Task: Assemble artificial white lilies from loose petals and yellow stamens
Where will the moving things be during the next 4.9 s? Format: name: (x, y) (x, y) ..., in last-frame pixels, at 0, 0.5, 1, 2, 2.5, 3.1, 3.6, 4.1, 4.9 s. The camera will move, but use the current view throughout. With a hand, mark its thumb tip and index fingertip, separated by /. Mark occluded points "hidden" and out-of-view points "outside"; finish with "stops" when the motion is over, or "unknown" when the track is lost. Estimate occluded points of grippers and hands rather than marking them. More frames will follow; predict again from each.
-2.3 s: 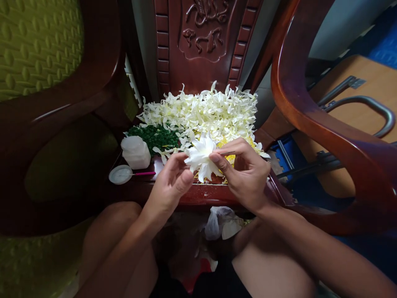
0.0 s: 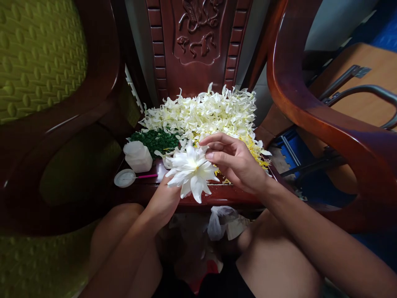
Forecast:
large layered white lily: (193, 171) (194, 172) (192, 169) (197, 173) (192, 172) (181, 169) (185, 164) (182, 166) (180, 175)
pink-handled needle tool: hidden hidden hidden hidden (209, 163) (199, 160) hidden hidden (203, 165)
green plastic calyx: hidden hidden hidden hidden hidden hidden (212, 142) (191, 160) (185, 159)
left hand: (202, 177)/(195, 180) (203, 177)/(198, 171) (199, 177)/(192, 180) (200, 179)/(193, 187) (190, 177)/(184, 186) (182, 175)/(181, 179) (182, 181)/(180, 182) (183, 174)/(186, 173) (174, 185)/(179, 189)
right hand: (206, 158)/(202, 145) (202, 156)/(204, 146) (206, 157)/(206, 143) (198, 134)/(191, 141) unknown

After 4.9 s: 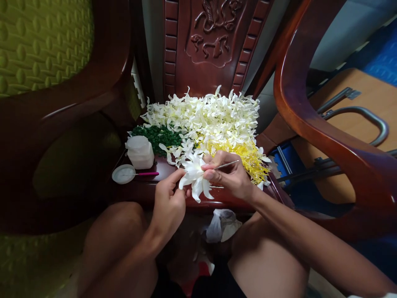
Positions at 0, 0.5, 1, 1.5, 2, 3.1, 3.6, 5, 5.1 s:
large layered white lily: (196, 175) (188, 162) (193, 169) (191, 158) (217, 133) hidden hidden hidden hidden
pink-handled needle tool: (218, 166) (179, 165) (185, 170) (184, 166) (209, 169) (172, 154) (184, 111) (193, 155) (194, 155)
green plastic calyx: (201, 159) (196, 158) (197, 155) (198, 152) hidden hidden hidden hidden hidden
left hand: (186, 185)/(193, 190) (173, 168)/(182, 169) (172, 175)/(185, 170) (188, 165)/(189, 172) (209, 183)/(209, 189) (178, 165)/(181, 163) (185, 112)/(185, 126) (191, 157)/(189, 163) (192, 159)/(191, 163)
right hand: (203, 179)/(208, 177) (213, 163)/(211, 152) (206, 168)/(202, 170) (201, 170)/(204, 158) (223, 143)/(229, 145) unknown

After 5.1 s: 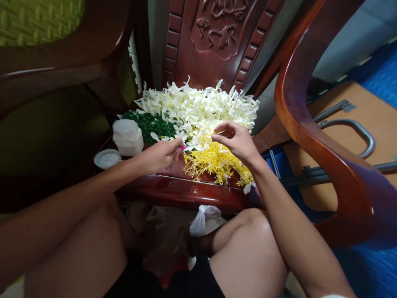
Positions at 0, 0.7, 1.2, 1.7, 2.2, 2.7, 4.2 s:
pink-handled needle tool: (184, 147) (180, 148) (180, 146) (179, 147) (177, 161) (194, 153) hidden
yellow stamen: (216, 134) (205, 142) (201, 143) (198, 146) (185, 159) (191, 158) hidden
left hand: (181, 150)/(179, 154) (174, 152)/(175, 155) (175, 150)/(176, 152) (175, 151)/(177, 155) (186, 143)/(187, 153) (191, 158)/(194, 166) (183, 158)/(184, 162)
right hand: (211, 137)/(215, 131) (204, 141)/(208, 142) (202, 144)/(204, 140) (199, 146)/(199, 145) (184, 160)/(184, 156) (194, 146)/(183, 137) (196, 136)/(200, 133)

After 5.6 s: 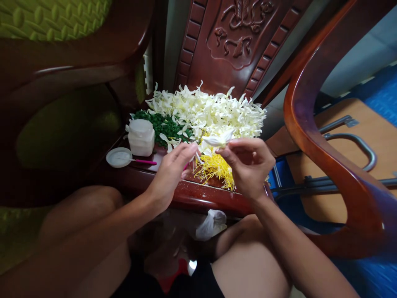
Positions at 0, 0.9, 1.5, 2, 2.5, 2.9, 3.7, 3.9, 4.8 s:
white petal layer: (218, 139) (209, 147) (197, 160) (195, 171) (195, 171) (192, 170) (193, 174) (197, 169) (197, 174)
left hand: (196, 144)/(200, 157) (202, 156)/(201, 163) (194, 159)/(198, 157) (187, 141)/(197, 159) (175, 135)/(199, 156) (168, 140)/(189, 153) unknown
right hand: (218, 152)/(227, 147) (219, 147)/(223, 143) (207, 160)/(208, 155) (205, 166)/(207, 165) (203, 166)/(206, 166) (202, 164)/(204, 166) (200, 170)/(206, 176) (202, 166)/(206, 171) (228, 148)/(221, 155)

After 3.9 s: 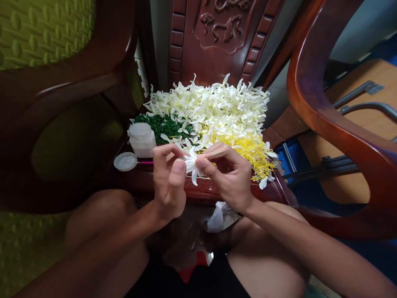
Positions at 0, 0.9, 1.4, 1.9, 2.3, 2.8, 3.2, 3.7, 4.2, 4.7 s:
white petal layer: (192, 163) (193, 167) (215, 193) (213, 190) (212, 185) (212, 181) (204, 171) (199, 167) (196, 165) (198, 167)
left hand: (180, 156)/(179, 157) (185, 138)/(191, 161) (219, 165)/(214, 177) (215, 160)/(214, 175) (211, 154)/(212, 171) (210, 152)/(213, 168) (200, 145)/(205, 159) (196, 145)/(199, 155) stops
right hand: (196, 160)/(200, 164) (221, 138)/(216, 146) (202, 132)/(199, 124) (198, 126)/(196, 124) (183, 126)/(185, 121) (220, 116)/(222, 114) (228, 107)/(235, 104) (233, 120)/(236, 120) (232, 135)/(228, 137) (226, 138)/(228, 138)

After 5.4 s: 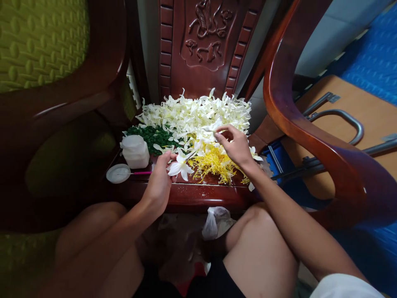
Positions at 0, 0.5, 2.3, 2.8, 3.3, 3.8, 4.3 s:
pink-handled needle tool: (189, 157) hidden hidden hidden hidden hidden (200, 157)
white petal layer: (181, 166) (178, 173) (174, 170) (174, 169) (174, 171) (176, 168) hidden
white petal layer: (215, 128) (203, 160) (187, 165) (182, 170) (183, 174) (187, 171) hidden
left hand: (172, 150)/(177, 158) (168, 144)/(178, 160) (164, 146)/(175, 160) (154, 145)/(177, 161) (156, 149)/(178, 167) (181, 165)/(179, 163) (192, 166)/(198, 158)
right hand: (214, 134)/(215, 133) (213, 166)/(217, 163) (193, 166)/(198, 163) (189, 174)/(191, 163) (186, 175)/(188, 176) (186, 176)/(188, 175) (188, 169)/(191, 168)

